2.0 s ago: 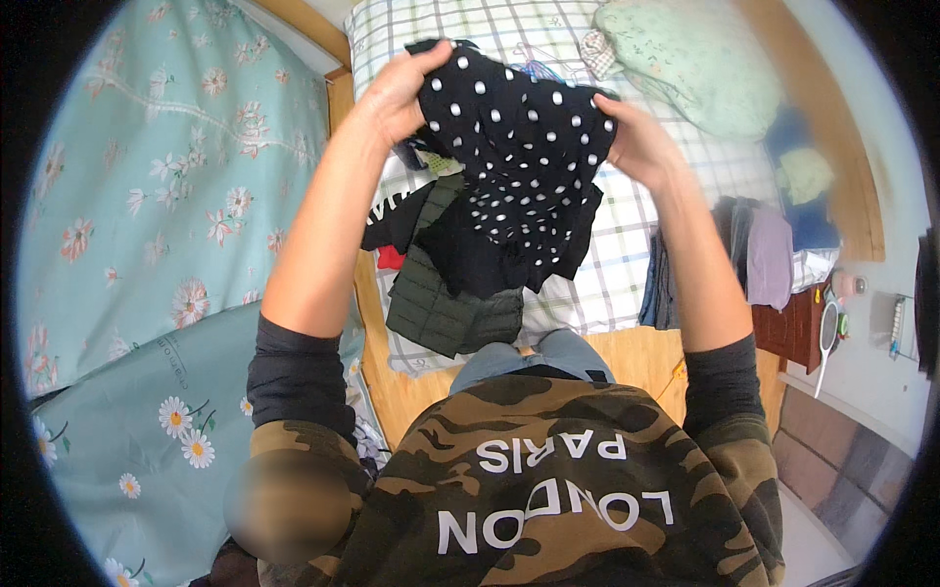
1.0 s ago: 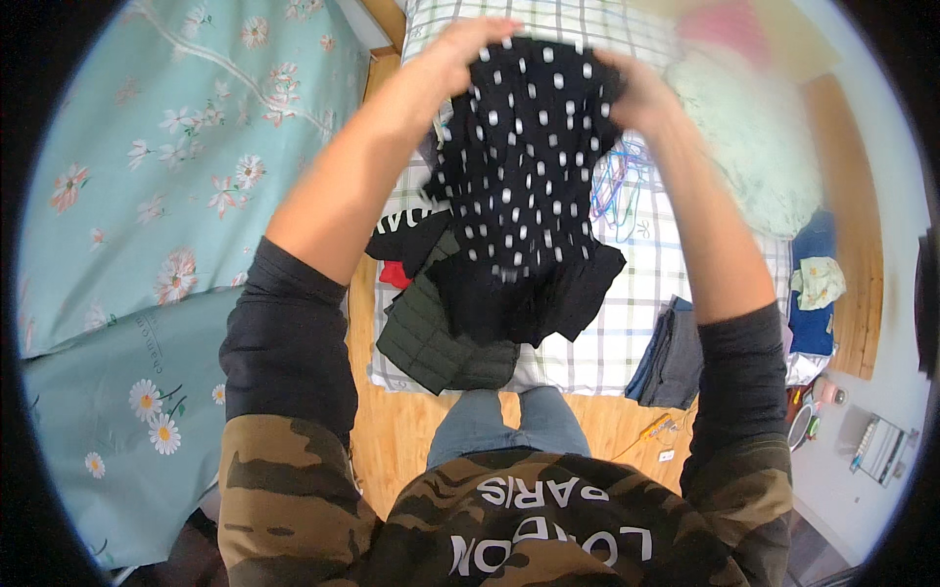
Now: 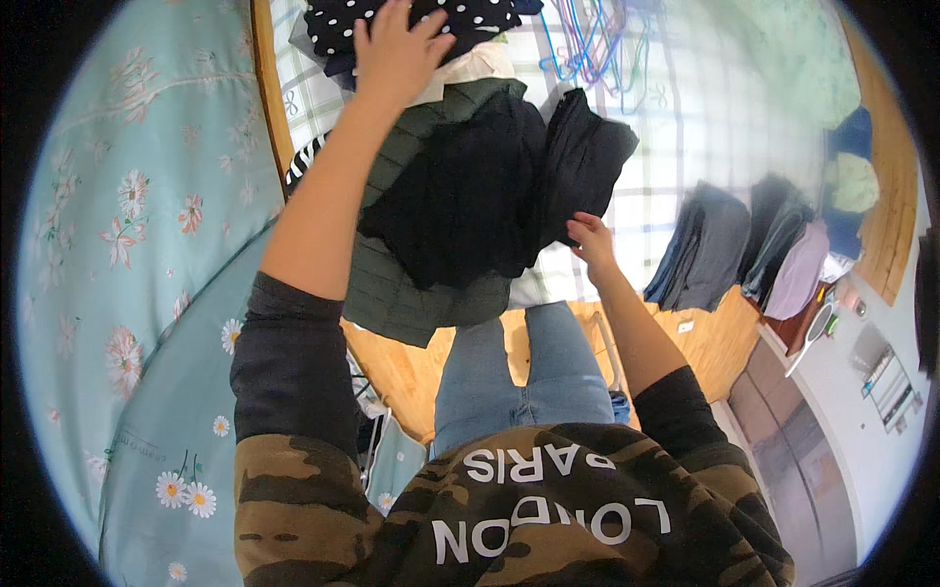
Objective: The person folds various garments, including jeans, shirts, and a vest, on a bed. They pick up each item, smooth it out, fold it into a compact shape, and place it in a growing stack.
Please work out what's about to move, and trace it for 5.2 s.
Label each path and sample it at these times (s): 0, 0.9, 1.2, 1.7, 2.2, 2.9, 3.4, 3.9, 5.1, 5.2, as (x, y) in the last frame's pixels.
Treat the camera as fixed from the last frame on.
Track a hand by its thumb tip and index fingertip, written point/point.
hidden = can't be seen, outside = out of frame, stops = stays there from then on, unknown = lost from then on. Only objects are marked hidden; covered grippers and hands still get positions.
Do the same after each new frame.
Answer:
black polka-dot garment: (426, 21) outside stops
black trousers: (585, 164) (620, 248) (633, 278) (706, 302) (649, 361) (738, 420) (737, 472) (742, 529) (732, 511) (738, 515)
left hand: (441, 40)/(438, 9) (598, 271)/(584, 216) (665, 368)/(660, 301) (692, 539)/(731, 464) (656, 507)/(651, 464) (715, 501)/(745, 499) (784, 540)/(782, 533) outside (756, 554)/(772, 549) (767, 565)/(781, 557)
right hand: (565, 219)/(572, 213) (641, 310)/(633, 287) (653, 367)/(645, 332) (790, 500)/(807, 456) (655, 539)/(667, 480) (745, 502)/(754, 487) (721, 536)/(733, 520) (729, 560)/(719, 581) outside outside

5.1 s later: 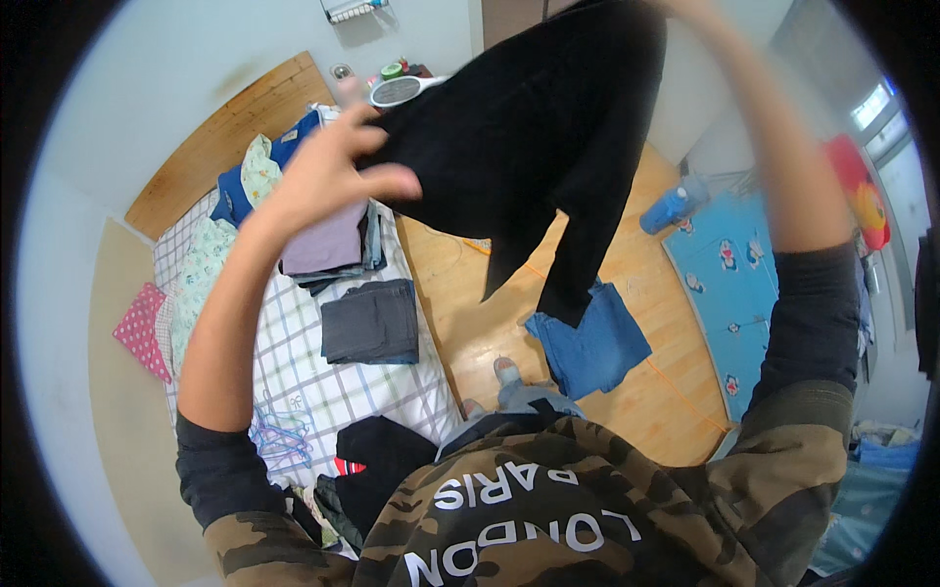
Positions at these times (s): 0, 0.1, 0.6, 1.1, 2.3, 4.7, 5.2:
black trousers: (529, 132) (502, 142) (458, 130) (322, 139) (361, 344) (424, 115) (480, 60)
left hand: (396, 167)/(367, 143) (376, 111)/(347, 105) (329, 26)/(310, 38) outside (193, 343)/(234, 296) (373, 360)/(365, 350) (411, 287)/(401, 277)
right hand: outside outside outside (448, 129)/(450, 94) (807, 68)/(739, 21) unknown

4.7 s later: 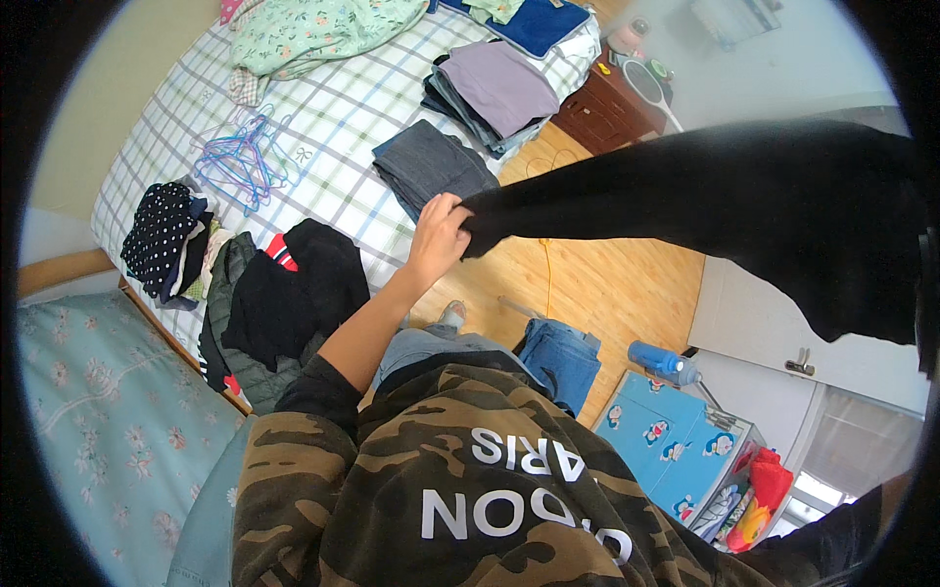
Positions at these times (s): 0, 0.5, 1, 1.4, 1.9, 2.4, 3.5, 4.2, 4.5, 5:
black trousers: (742, 198) (781, 221) (620, 258) (433, 235) (370, 214) (387, 204) (406, 204) (409, 200) (414, 198) (422, 197)
left hand: (466, 228)/(471, 215) (552, 222)/(556, 206) (329, 298)/(326, 284) (215, 333)/(211, 335) (232, 307)/(231, 311) (345, 227)/(335, 243) (349, 221)/(341, 219) (347, 222)/(343, 218) (401, 208)/(388, 207) (412, 200)/(404, 207)

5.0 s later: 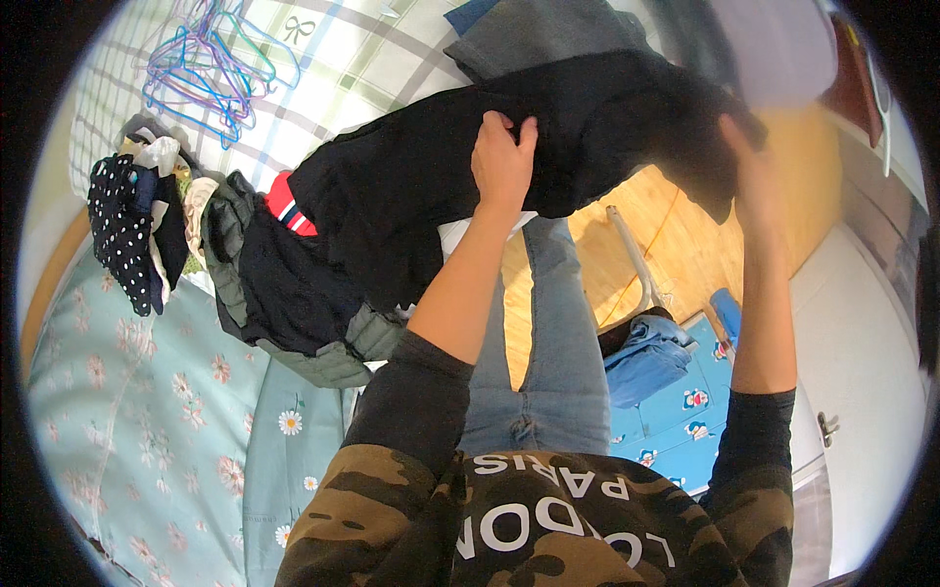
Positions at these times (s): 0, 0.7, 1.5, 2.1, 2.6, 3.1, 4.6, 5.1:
black trousers: (551, 139) (534, 139) (514, 144) (533, 141) (507, 149) (511, 332) outside outside
left hand: (527, 125)/(509, 131) (524, 148)/(504, 137) (381, 149)/(373, 130) (355, 159)/(341, 133) (350, 173)/(333, 184) (610, 416)/(570, 388) unknown
right hand: (726, 116)/(722, 118) (725, 116)/(724, 115) (725, 112)/(722, 113) (724, 118)/(724, 120) (722, 131)/(718, 124) (618, 389)/(618, 308) unknown

